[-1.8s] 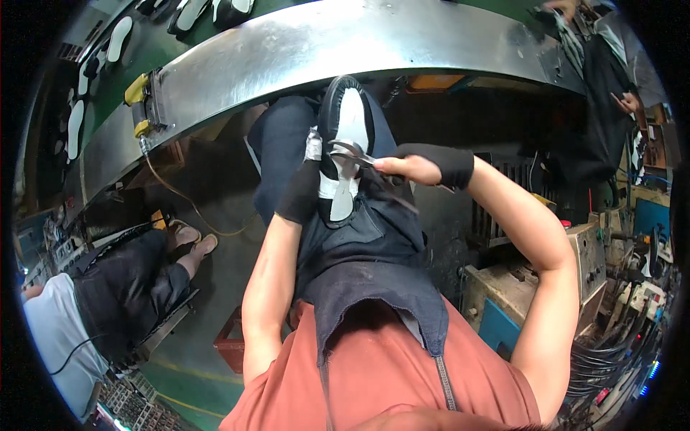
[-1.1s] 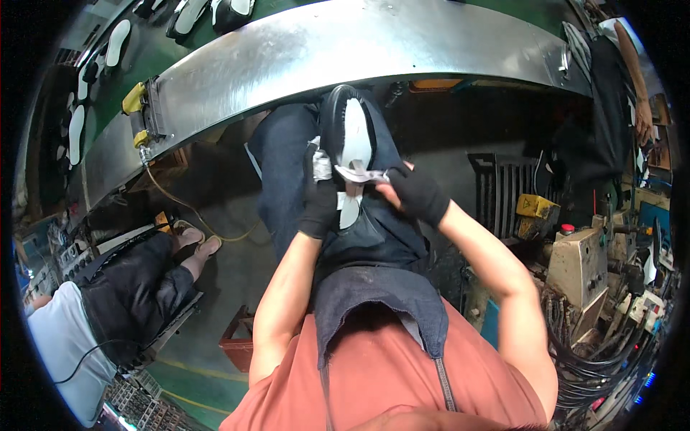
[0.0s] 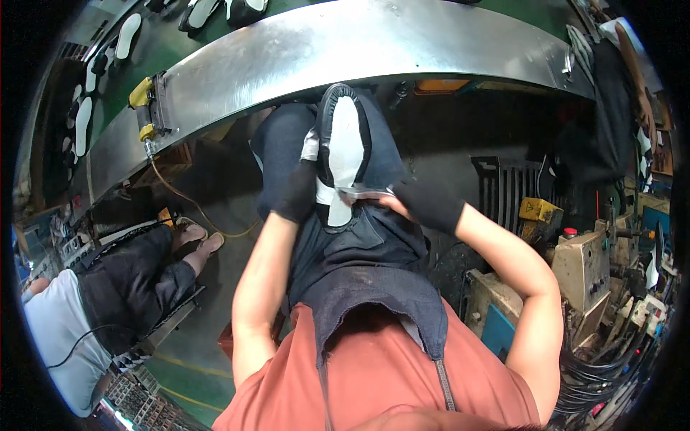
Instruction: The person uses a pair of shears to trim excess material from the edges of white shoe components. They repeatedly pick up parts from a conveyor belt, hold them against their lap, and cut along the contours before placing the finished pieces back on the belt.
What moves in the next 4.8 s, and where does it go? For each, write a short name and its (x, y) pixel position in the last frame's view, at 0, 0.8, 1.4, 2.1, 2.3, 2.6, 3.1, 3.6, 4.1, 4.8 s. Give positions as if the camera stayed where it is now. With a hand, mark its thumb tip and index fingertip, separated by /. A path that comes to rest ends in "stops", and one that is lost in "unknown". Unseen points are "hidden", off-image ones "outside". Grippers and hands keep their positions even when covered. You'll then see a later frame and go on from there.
metal pliers: (367, 194) (413, 169) (382, 154) (382, 148) (380, 153) (396, 156) (338, 174) (331, 165) (335, 169) (327, 179)
black and white shoe: (343, 156) (345, 160) outside stops
black and white shoe: hidden outside outside outside outside (276, 171) (315, 172) (315, 154) (320, 157) (306, 164)
left hand: (328, 153)/(331, 137) (357, 176)/(331, 132) outside outside (294, 10)/outside (251, 145)/(243, 123) (290, 118)/(327, 122) (297, 115)/(326, 116) (300, 123)/(329, 123) (278, 134)/(319, 130)
right hand: (386, 208)/(400, 199) (415, 177)/(396, 208) (388, 154)/(379, 159) (388, 147)/(381, 143) (388, 152)/(372, 163) (401, 156)/(386, 186) (357, 171)/(337, 197) (335, 183)/(333, 193) (334, 182)/(334, 187) (336, 197)/(337, 206)

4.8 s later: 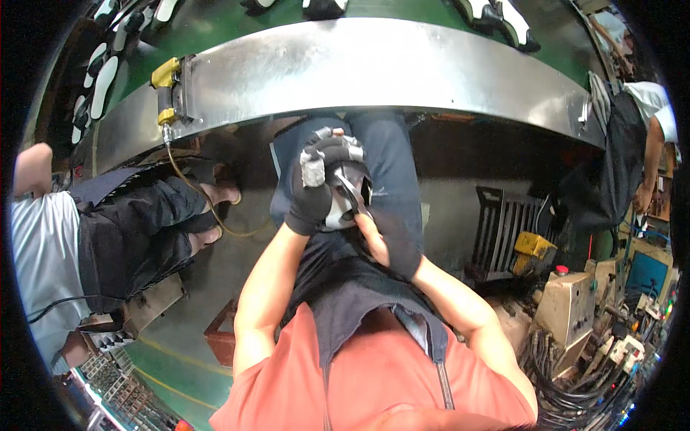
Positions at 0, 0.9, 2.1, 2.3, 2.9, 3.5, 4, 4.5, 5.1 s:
metal pliers: (354, 198) hidden (385, 200) (340, 180) (367, 233) (361, 253) (376, 221) (413, 224) (368, 220)
black and white shoe: (345, 185) (355, 243) (361, 192) (349, 193) (357, 191) (359, 188) (361, 193) (320, 207) (363, 183)
left hand: (322, 152)/(359, 152) (343, 243)/(328, 200) (348, 177)/(334, 156) (352, 186)/(332, 158) (345, 219)/(350, 207) (353, 226)/(345, 215) (369, 242)/(351, 211) (324, 186)/(303, 157) (350, 230)/(335, 206)
right hand: (362, 219)/(359, 226) (372, 294)/(358, 274) (386, 205)/(400, 218) (369, 205)/(381, 206) (380, 240)/(390, 241) (374, 266)/(393, 262) (378, 240)/(391, 240) (418, 243)/(416, 256) (378, 233)/(397, 228)

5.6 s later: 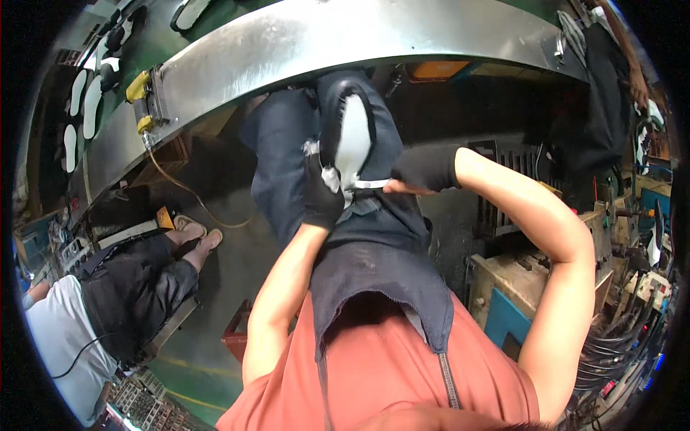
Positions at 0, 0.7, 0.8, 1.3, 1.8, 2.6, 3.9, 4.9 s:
metal pliers: (370, 184) (364, 161) (368, 150) (377, 171) (369, 177) (396, 184) (366, 173) (333, 144)
black and white shoe: (348, 142) (350, 144) (351, 142) (342, 146) (354, 151) (368, 27) outside outside
black and white shoe: hidden hidden hidden hidden hidden outside (312, 151) (319, 144)
left hand: (339, 170)/(313, 146) (359, 184)/(314, 139) (359, 183)/(316, 138) (341, 146)/(319, 132) (348, 146)/(331, 133) (354, 52)/(355, 44) (292, 104)/(304, 99) (295, 102)/(321, 98)
right hand: (388, 191)/(403, 187) (379, 168)/(398, 170) (381, 161)/(397, 156) (392, 187)/(412, 180) (390, 190)/(402, 183) (401, 181)/(390, 186) (379, 178)/(369, 199) (338, 159)/(345, 174)

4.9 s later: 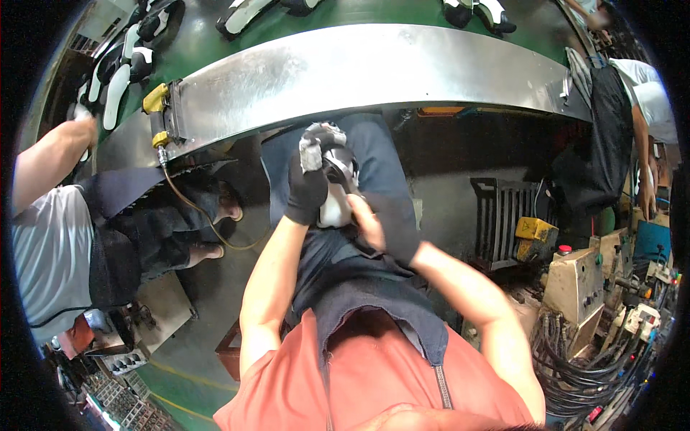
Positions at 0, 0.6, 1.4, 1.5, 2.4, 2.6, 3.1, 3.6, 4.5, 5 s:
metal pliers: (347, 185) (342, 189) hidden hidden (372, 207) (363, 184) (375, 212) (357, 247) (367, 218) (367, 219)
black and white shoe: (334, 185) (331, 183) (346, 224) (336, 188) (354, 194) (342, 192) (349, 191) (347, 190) (368, 182) (363, 176)
left hand: (315, 143)/(339, 140) (311, 149)/(338, 144) (317, 198)/(328, 184) (329, 199)/(318, 175) (340, 184)/(338, 167) (341, 184)/(322, 165) (339, 218)/(343, 208) (354, 232)/(344, 216) (354, 224)/(342, 200) (365, 229)/(337, 200)
right hand: (351, 201)/(355, 214) (344, 205)/(341, 209) (370, 259)/(365, 247) (363, 212)/(367, 228) (377, 205)/(381, 222) (379, 199)/(402, 198) (385, 224)/(398, 238) (372, 256)/(386, 245) (386, 226)/(403, 226) (384, 229)/(403, 226)

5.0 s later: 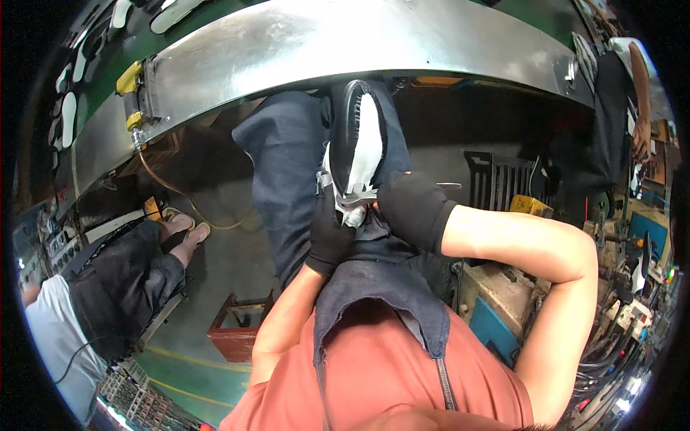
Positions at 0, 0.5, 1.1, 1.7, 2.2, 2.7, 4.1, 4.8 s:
metal pliers: (361, 196) (366, 178) (327, 273) (362, 171) (372, 170) (383, 172) (394, 164) (405, 167)
black and white shoe: (357, 149) (344, 143) (331, 141) (350, 143) (354, 146) (343, 148) outside outside
black and white shoe: hidden hidden hidden hidden hidden hidden outside (276, 110)
left hand: (358, 206)/(328, 175) (330, 170)/(325, 152) (324, 163)/(316, 146) (328, 152)/(348, 151) (340, 153)/(321, 130) (317, 136)/(334, 126) outside (221, 113)/(220, 85)
right hand: (380, 208)/(400, 204) (381, 184)/(394, 166) (353, 261)/(361, 240) (383, 190)/(400, 181) (393, 183)/(405, 183) (394, 181)/(404, 185) (399, 155)/(382, 178) (408, 163)/(396, 184)

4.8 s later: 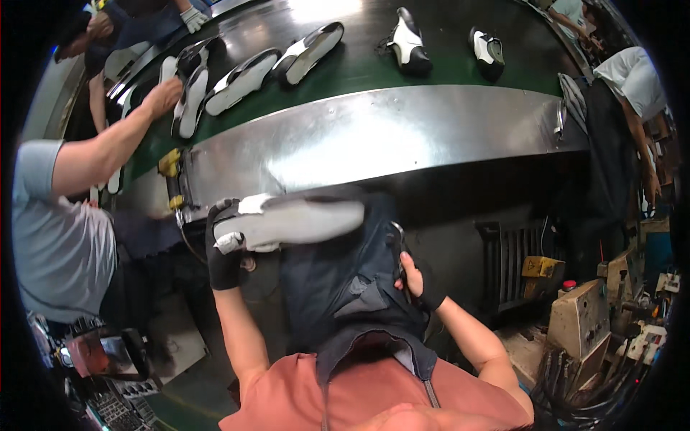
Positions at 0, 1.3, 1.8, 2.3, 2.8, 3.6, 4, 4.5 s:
metal pliers: (401, 256) (344, 273) (350, 285) (357, 297) (367, 247) (369, 266) (382, 282) (369, 278)
black and white shoe: (289, 222) (330, 261) (340, 294) (338, 267) (350, 263) (348, 260) (353, 259) (357, 261)
left hand: (247, 226)/(245, 199) (303, 231)/(335, 227) (321, 277)/(336, 264) (302, 254)/(330, 246) (343, 262)/(329, 246) (345, 260)/(328, 239) (344, 284)/(349, 274) (362, 312)/(330, 276)
right hand: (402, 254)/(395, 271) (351, 273)/(342, 291) (362, 331)/(349, 313) (363, 317)/(358, 311) (370, 242)/(362, 261) (382, 279)/(395, 271) (395, 292)/(402, 297) (383, 290)/(392, 288)

